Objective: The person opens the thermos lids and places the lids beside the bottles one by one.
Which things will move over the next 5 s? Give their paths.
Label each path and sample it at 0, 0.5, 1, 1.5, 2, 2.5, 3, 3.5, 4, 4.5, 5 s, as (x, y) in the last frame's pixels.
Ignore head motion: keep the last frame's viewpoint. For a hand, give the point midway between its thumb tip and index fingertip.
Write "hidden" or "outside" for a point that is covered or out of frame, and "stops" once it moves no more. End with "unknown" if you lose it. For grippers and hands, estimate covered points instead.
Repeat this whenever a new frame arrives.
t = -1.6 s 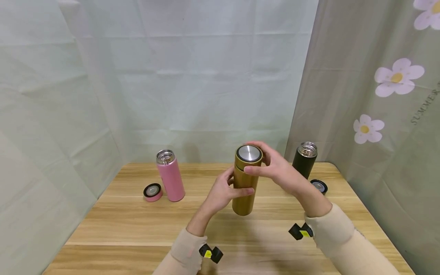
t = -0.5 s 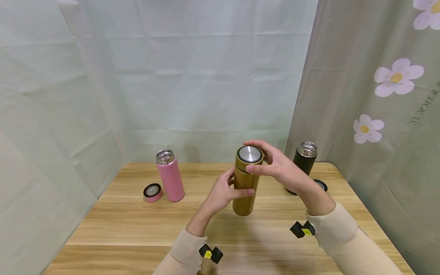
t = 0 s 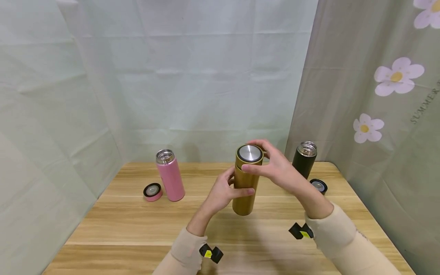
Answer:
gold thermos lid: (250, 157) (250, 158) (250, 159) (252, 160) (254, 163) (249, 156) (252, 153) (253, 153) (256, 151) (262, 145) (266, 145)
left hand: (244, 177) (245, 178) (245, 178) (246, 181) (248, 186) (245, 177) (246, 179) (246, 179) (245, 179) (243, 177) (242, 175)
right hand: (237, 155) (237, 155) (237, 158) (238, 159) (241, 164) (239, 154) (242, 151) (242, 149) (246, 150) (254, 142) (254, 145)

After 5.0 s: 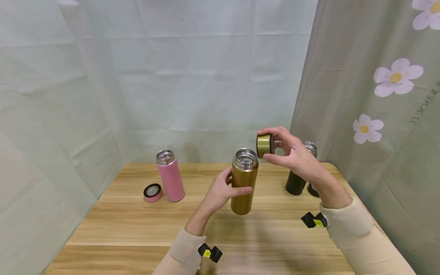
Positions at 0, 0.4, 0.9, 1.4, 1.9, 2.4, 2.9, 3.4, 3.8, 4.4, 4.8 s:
gold thermos bottle: (243, 184) (243, 184) (241, 182) (244, 182) (252, 178) (273, 181) (293, 187) (307, 187) (309, 190) (313, 192) (313, 192)
gold thermos lid: (265, 145) (267, 144) (267, 148) (274, 154) (289, 162) (313, 172) (326, 184) (330, 196) (332, 203) (332, 207) (330, 210)
left hand: (242, 176) (242, 176) (240, 175) (242, 175) (250, 169) (271, 173) (292, 179) (305, 181) (308, 184) (312, 188) (311, 187)
right hand: (254, 145) (256, 144) (264, 147) (271, 157) (287, 164) (307, 170) (319, 183) (321, 196) (325, 205) (325, 209) (324, 212)

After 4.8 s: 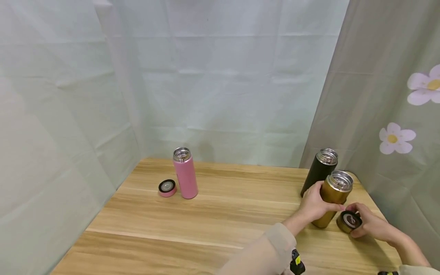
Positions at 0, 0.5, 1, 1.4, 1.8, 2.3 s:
left hand: (329, 196) (328, 197) (328, 195) (326, 192) (321, 187) (299, 176)
right hand: (342, 223) (342, 222) (345, 218) (347, 209) (355, 194) (356, 176)

